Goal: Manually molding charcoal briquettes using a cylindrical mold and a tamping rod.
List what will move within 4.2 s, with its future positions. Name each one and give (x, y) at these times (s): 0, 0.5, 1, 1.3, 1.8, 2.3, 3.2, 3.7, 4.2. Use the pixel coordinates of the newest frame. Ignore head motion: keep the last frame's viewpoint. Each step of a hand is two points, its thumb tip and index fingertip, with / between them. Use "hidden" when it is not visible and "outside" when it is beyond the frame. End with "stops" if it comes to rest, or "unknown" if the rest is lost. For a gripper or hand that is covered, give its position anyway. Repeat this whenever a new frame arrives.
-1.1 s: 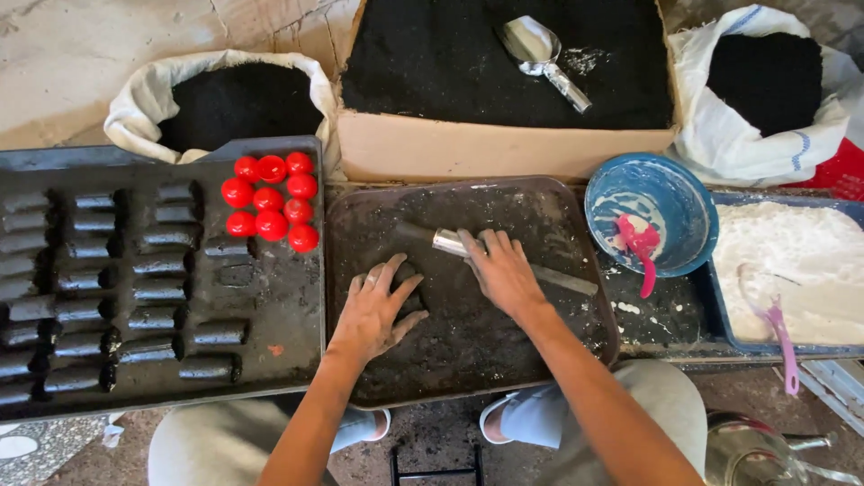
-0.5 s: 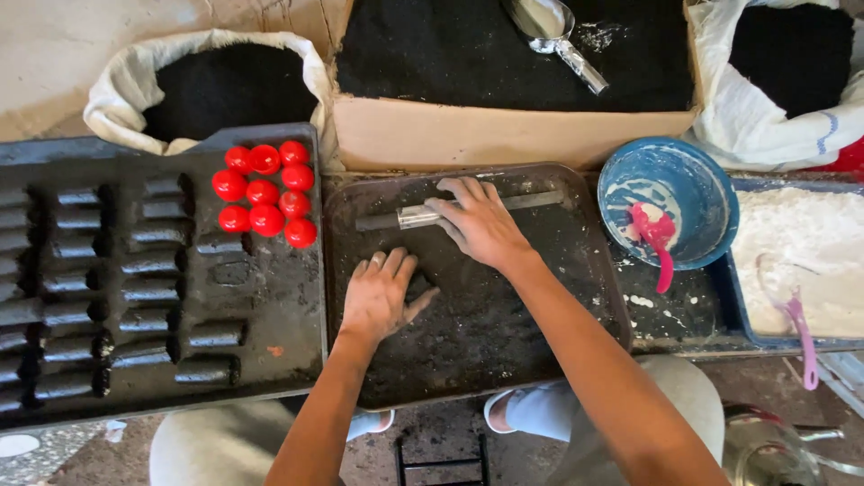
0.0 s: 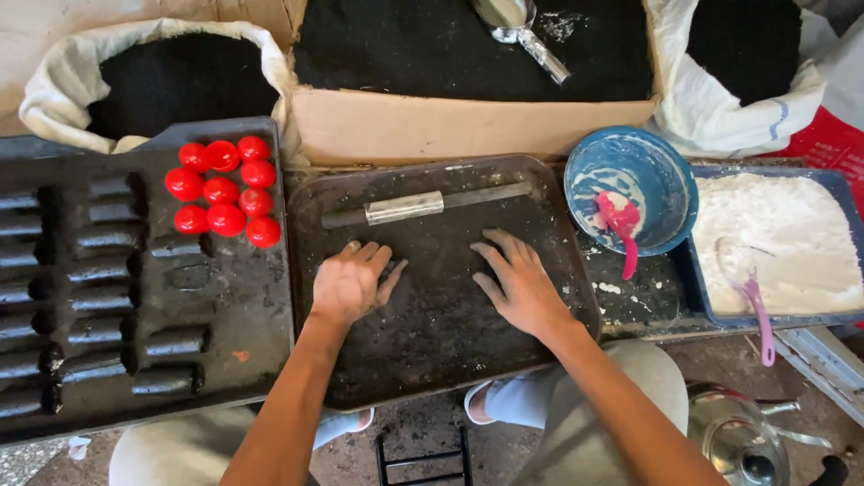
black charcoal mixture: (374, 274) (418, 272) (388, 265) (384, 263) (381, 270) (416, 266) (405, 274) (395, 287) (369, 264)
left hand: (397, 274)/(382, 264) (430, 272)/(422, 251) (395, 255)/(379, 254) (385, 239)/(376, 261) (386, 262)/(373, 257) (409, 258)/(389, 227) (411, 266)/(398, 259) (394, 284)/(380, 241) (374, 266)/(365, 237)
right hand: (480, 276)/(475, 249) (439, 284)/(454, 232) (399, 294)/(394, 252) (396, 283)/(397, 264) (416, 306)/(406, 261) (431, 259)/(440, 221) (428, 303)/(417, 265) (415, 357)/(399, 270) (392, 274)/(381, 259)

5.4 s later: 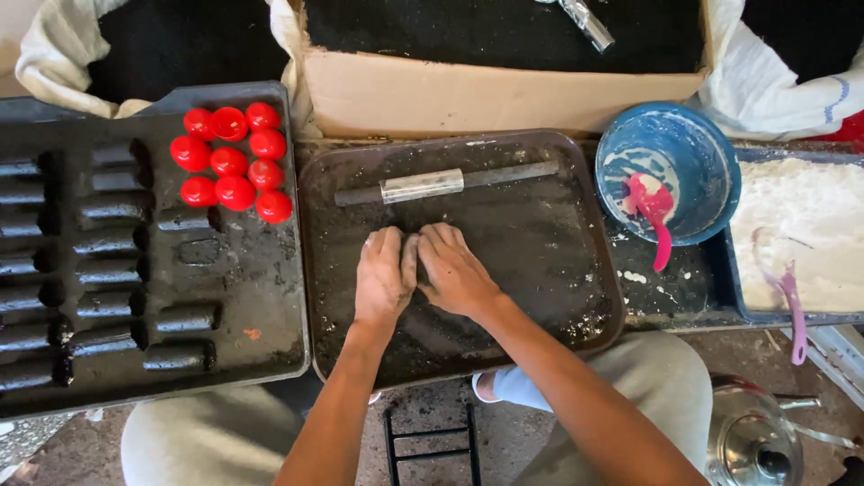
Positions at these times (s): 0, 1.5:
silver tube mold with dark tamping rod: (444, 182) (480, 192)
left hand: (415, 241)/(403, 250) (381, 181)/(369, 158)
right hand: (421, 283)/(417, 245) (470, 205)/(470, 180)

